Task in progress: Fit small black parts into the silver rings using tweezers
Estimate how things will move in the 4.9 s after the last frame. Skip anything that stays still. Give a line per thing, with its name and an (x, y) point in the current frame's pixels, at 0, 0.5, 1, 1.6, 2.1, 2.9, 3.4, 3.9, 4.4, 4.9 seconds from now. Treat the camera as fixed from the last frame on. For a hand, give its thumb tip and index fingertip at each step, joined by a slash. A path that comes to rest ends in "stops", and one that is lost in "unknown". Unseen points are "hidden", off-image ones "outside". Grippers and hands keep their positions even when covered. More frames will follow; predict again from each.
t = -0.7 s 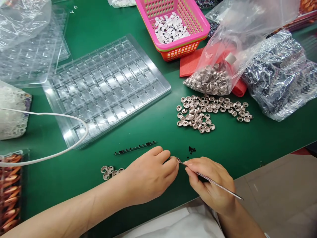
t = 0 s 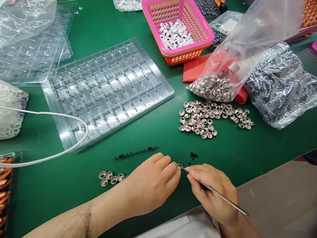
metal tweezers: (214, 191) (216, 196) (209, 200) (208, 202) (229, 185) (228, 181) (215, 184) (214, 191) (213, 190) (225, 187)
left hand: (174, 177)/(179, 173) (174, 179)/(180, 171) (176, 181)/(180, 174) (176, 183)/(180, 177) (176, 177)/(181, 172) (175, 169)/(180, 170) (175, 169)/(180, 170) (176, 170)/(185, 164) (176, 169)/(184, 161) (178, 168)/(182, 165)
right hand: (193, 177)/(189, 176) (194, 179)/(191, 179) (193, 181)/(189, 180) (193, 181)/(188, 181) (202, 176)/(204, 174) (202, 175)/(204, 173) (196, 177)/(196, 174) (192, 177)/(189, 176) (192, 177)/(190, 174) (199, 177)/(199, 174)

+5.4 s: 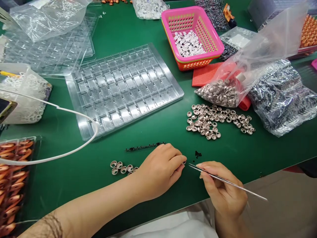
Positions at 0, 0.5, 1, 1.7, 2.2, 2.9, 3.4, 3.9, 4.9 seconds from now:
metal tweezers: (228, 182) (216, 185) (217, 185) (220, 188) (217, 188) (217, 187) (219, 188) (218, 186) (228, 184)
right hand: (204, 175)/(204, 171) (196, 175)/(195, 169) (196, 174)/(196, 169) (198, 173)/(197, 169) (196, 174)/(195, 170) (196, 173)/(195, 170) (197, 174)/(196, 169) (196, 174)/(195, 170) (202, 173)/(202, 170)

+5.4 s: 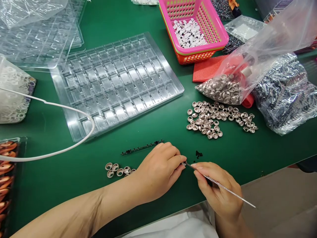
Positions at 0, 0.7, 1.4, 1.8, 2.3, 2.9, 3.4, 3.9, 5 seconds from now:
metal tweezers: (221, 185) (219, 185) (220, 185) (221, 186) (221, 185) (221, 186) (232, 181) stops
right hand: (197, 174)/(197, 170) (197, 173)/(196, 170) (197, 174)/(196, 171) (198, 173)/(195, 170) (198, 173)/(196, 170) (198, 174)/(196, 170) (205, 171)/(207, 169) stops

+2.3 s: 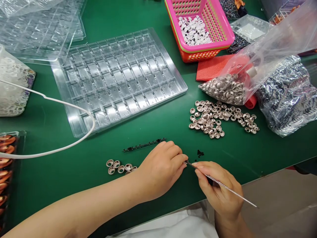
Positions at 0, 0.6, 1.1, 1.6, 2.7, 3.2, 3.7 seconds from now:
metal tweezers: (222, 184) (223, 185) (233, 180) (233, 180) (234, 179) (234, 180) (232, 177)
left hand: (184, 163)/(188, 161) (184, 163)/(188, 161) (184, 163)/(189, 158) (185, 163)/(189, 159) (182, 167)/(187, 164) (177, 171)/(188, 163) (183, 173)/(188, 167)
right hand: (199, 172)/(198, 169) (199, 172)/(198, 169) (207, 170)/(209, 168) stops

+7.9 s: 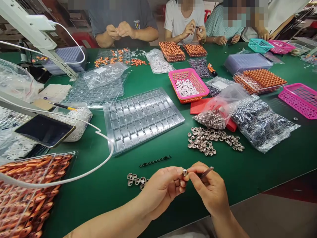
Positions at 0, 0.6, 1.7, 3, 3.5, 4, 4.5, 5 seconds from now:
metal tweezers: (205, 174) (204, 174) (203, 173) (196, 192) (192, 192) (198, 188) (212, 176) (220, 177)
left hand: (186, 169)/(187, 178) (187, 171)/(187, 181) (182, 180)/(189, 177) (182, 178)/(190, 175) (183, 178)/(189, 175) (184, 179)/(189, 176) (188, 177)/(193, 176) (190, 179)/(190, 179)
right hand: (191, 173)/(187, 178) (191, 174)/(187, 180) (190, 175)/(188, 180) (192, 186)/(186, 182) (191, 185)/(186, 182) (195, 182)/(189, 177) (206, 174)/(203, 169) (211, 172)/(208, 169)

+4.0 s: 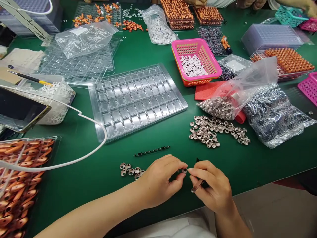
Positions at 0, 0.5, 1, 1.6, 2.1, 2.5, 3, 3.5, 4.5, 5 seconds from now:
metal tweezers: (198, 184) (215, 173) (225, 175) (242, 174) (226, 178) (220, 181) (216, 188) (215, 188) (217, 188) (217, 189)
silver ring: (184, 171) hidden hidden (187, 163) (185, 165) stops
left hand: (183, 173)/(189, 170) (187, 171)/(192, 169) (189, 171)/(189, 171) (185, 164)/(188, 160) (184, 167)/(187, 163) (185, 167)/(186, 163) (184, 166)/(186, 164) (184, 166)/(186, 164) (182, 165)/(189, 160) (183, 165)/(190, 160)
right hand: (195, 177)/(189, 173) (208, 169)/(206, 165) (214, 168)/(212, 166) (228, 170)/(216, 164) (209, 174)/(205, 169) (200, 176)/(200, 170) (196, 179)/(196, 171) (196, 179)/(195, 170) (197, 179)/(197, 172) (198, 180)/(198, 173)

